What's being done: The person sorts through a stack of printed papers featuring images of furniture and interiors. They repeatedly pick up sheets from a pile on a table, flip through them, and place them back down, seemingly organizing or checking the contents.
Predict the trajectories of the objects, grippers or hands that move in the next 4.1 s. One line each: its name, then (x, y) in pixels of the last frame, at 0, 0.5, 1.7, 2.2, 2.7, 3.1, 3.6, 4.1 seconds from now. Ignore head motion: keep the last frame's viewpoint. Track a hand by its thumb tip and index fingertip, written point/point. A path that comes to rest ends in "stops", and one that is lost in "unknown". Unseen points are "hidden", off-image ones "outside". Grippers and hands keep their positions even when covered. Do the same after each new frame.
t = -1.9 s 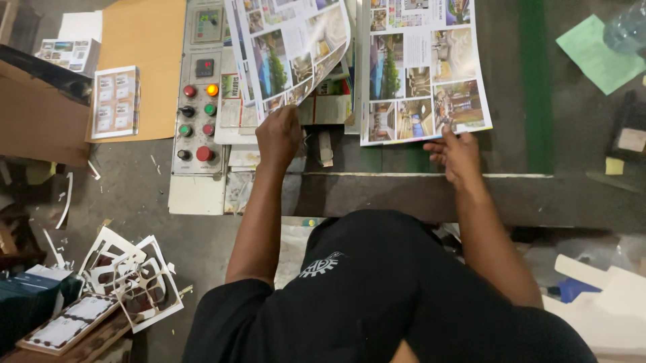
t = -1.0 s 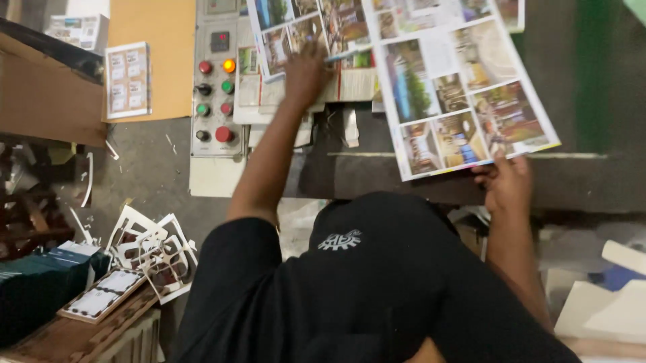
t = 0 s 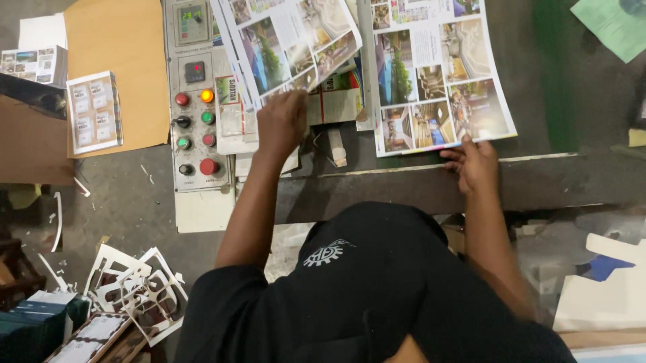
printed photo sheet: (436, 58) (449, 33) hidden hidden hidden hidden hidden hidden
printed photo sheet: (293, 35) (354, 73) (453, 100) (439, 55) (448, 22) (448, 22) hidden hidden
printed photo sheet: (321, 57) (321, 57) (284, 26) (277, 11) (269, 5) (351, 57) (451, 92) (441, 81)
printed photo sheet: hidden hidden hidden hidden (301, 57) (301, 57) (281, 26) (291, 29)
left hand: (304, 100)/(303, 96) (381, 169)/(382, 157) (296, 92)/(280, 88) (269, 68)/(262, 76) (262, 57)/(258, 54) (374, 153)/(374, 141) (293, 93)/(278, 78) (285, 90)/(281, 93)
right hand: (465, 137)/(462, 139) (408, 153)/(402, 149) (480, 182)/(476, 180) (470, 135)/(468, 131) (427, 147)/(423, 139) (391, 133)/(386, 127) (483, 171)/(482, 164) (459, 148)/(456, 145)

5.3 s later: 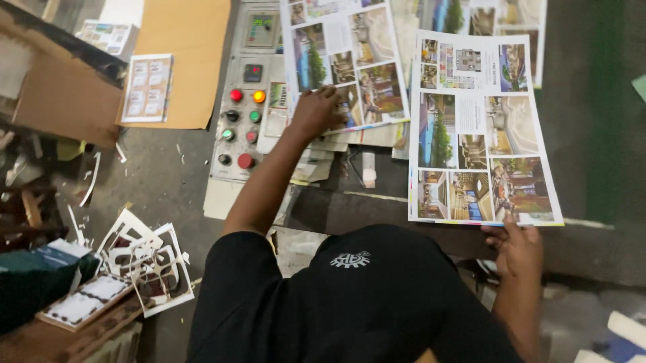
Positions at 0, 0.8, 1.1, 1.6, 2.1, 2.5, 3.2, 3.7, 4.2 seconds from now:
printed photo sheet: (479, 126) (541, 113) (581, 76) (581, 76) (581, 76) hidden hidden hidden hidden
printed photo sheet: (343, 55) (355, 61) (351, 54) (418, 78) (484, 117) (525, 142) (543, 82) (543, 82) hidden
printed photo sheet: hidden hidden hidden (386, 62) (386, 62) (409, 56) (428, 53) (459, 100) (544, 151)
printed photo sheet: hidden hidden hidden hidden hidden (414, 107) (414, 107) (414, 107) (398, 58)
left hand: (343, 121)/(339, 97) (346, 111)/(338, 111) (336, 114)/(332, 106) (404, 167)/(408, 155) (358, 134)/(350, 108) (348, 105)/(345, 104) (352, 124)/(356, 117) (397, 180)/(402, 154) (366, 154)/(354, 144)
right hand: (508, 216)/(508, 213) (511, 188)/(509, 189) (504, 190)/(501, 184) (438, 174)/(436, 161) (514, 206)/(512, 204) (531, 235)/(529, 233) (498, 190)/(493, 181) (477, 178)/(472, 173) (543, 231)/(542, 224)

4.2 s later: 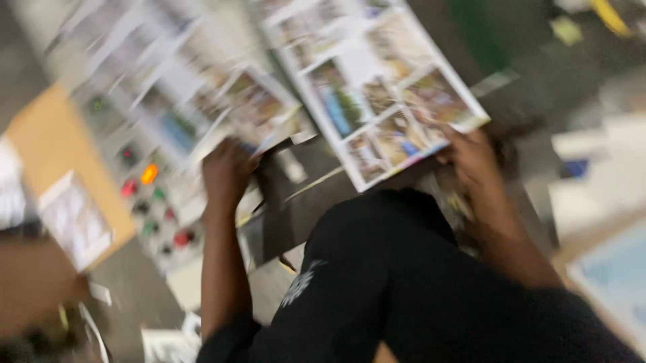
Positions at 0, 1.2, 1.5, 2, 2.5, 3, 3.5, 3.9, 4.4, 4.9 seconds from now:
printed photo sheet: (373, 76) (329, 44) (311, 13) outside outside hidden hidden hidden hidden hidden
printed photo sheet: (187, 76) (161, 113) (138, 113) (222, 116) (341, 89) (316, 53) (282, 28) (282, 28) hidden hidden
printed photo sheet: hidden hidden hidden (114, 111) (114, 111) (158, 101) (138, 106) (239, 99) (356, 81) (331, 61)
printed photo sheet: hidden hidden hidden hidden hidden hidden (223, 122) (223, 122) (223, 122) (173, 107)
left hand: (260, 158)/(243, 156) (223, 159)/(223, 150) (219, 170)/(213, 157) (310, 176)/(302, 164) (238, 147)/(207, 136) (202, 143)/(204, 145) (189, 149)/(189, 139) (292, 169)/(286, 154) (224, 145)/(216, 138) (220, 153)/(218, 157)
right hand: (446, 128)/(443, 121) (389, 70)/(386, 68) (375, 56)/(371, 55) (338, 137)/(334, 138) (430, 136)/(429, 126) (389, 92)/(387, 92) (364, 123)/(359, 117) (346, 126)/(345, 119) (446, 130)/(446, 125) (401, 107)/(401, 103)

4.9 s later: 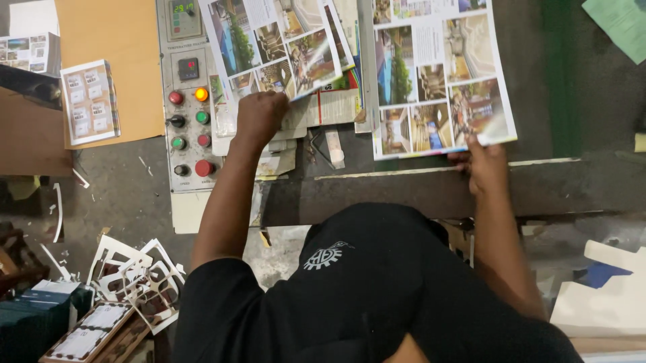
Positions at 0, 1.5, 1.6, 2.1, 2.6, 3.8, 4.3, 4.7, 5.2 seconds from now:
printed photo sheet: (271, 40) (447, 94) (446, 98) (441, 60) (446, 21) hidden hidden hidden hidden
printed photo sheet: hidden (280, 49) (277, 46) (272, 40) (334, 66) (425, 95) (425, 39) stops
printed photo sheet: hidden hidden hidden hidden (251, 53) (251, 53) (265, 36) (307, 44) (421, 83)
left hand: (285, 105)/(281, 108) (305, 124)/(290, 102) (292, 120)/(294, 108) (281, 102)/(280, 97) (374, 161)/(376, 143) (276, 92)/(277, 83) (272, 95)/(267, 97) (328, 129)/(332, 113) (325, 94)/(328, 87)
right hand: (469, 137)/(469, 133) (502, 183)/(501, 176) (501, 184)/(497, 179) (484, 134)/(481, 132) (409, 137)/(406, 129) (476, 179)/(473, 174) (470, 136)/(471, 130) (392, 136)/(388, 126) (471, 167)/(470, 159)

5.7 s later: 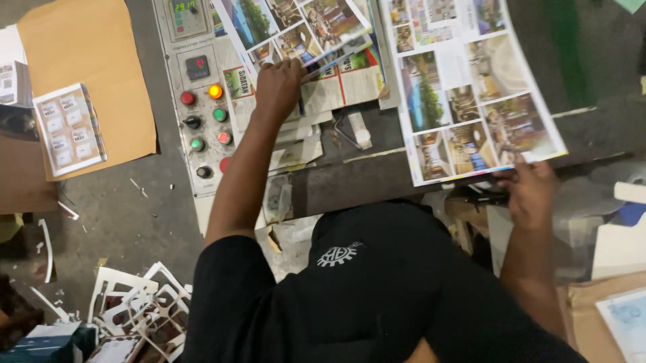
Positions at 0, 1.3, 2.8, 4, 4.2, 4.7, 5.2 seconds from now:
printed photo sheet: (469, 81) outside hidden hidden hidden hidden hidden
printed photo sheet: (293, 25) (404, 57) (439, 5) hidden hidden hidden hidden
printed photo sheet: hidden (258, 38) (284, 2) (484, 66) (474, 67) (452, 21) outside
printed photo sheet: hidden hidden (341, 47) (276, 11) (292, 20) (278, 26) (358, 53)
left hand: (300, 72)/(293, 70) (350, 111)/(347, 103) (302, 70)/(300, 56) (299, 66)/(305, 64) (313, 78)/(310, 81) (312, 96)/(312, 87) (410, 143)/(410, 128)
right hand: (517, 156)/(517, 149) (469, 118)/(463, 111) (462, 119)/(456, 112) (532, 147)/(529, 141) (517, 146)/(515, 143) (490, 96)/(484, 97) (422, 120)/(416, 122)

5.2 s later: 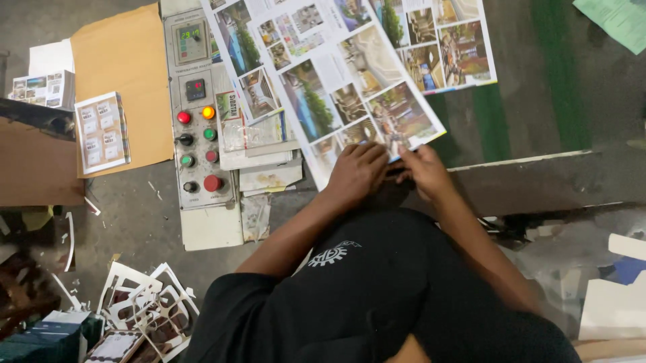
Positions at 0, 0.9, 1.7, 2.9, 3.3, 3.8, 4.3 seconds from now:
printed photo sheet: (343, 81) (453, 103) (430, 48) hidden hidden hidden hidden
printed photo sheet: (242, 55) (242, 55) (278, 42) (447, 86) (451, 84) (442, 29) (442, 29)
printed photo sheet: hidden hidden hidden (286, 45) (277, 46) (272, 34) (365, 79)
left hand: (381, 169)/(382, 155) (295, 112)/(282, 93) (275, 103)/(279, 104) (296, 109)/(280, 81) (288, 99)/(284, 97) (287, 106)/(285, 105) (370, 158)/(367, 151)
right hand: (401, 149)/(398, 150) (497, 180)/(494, 178) (471, 142)/(470, 133) (505, 166)/(506, 159) (489, 162)/(488, 156) (463, 135)/(460, 130) (432, 142)/(427, 138)

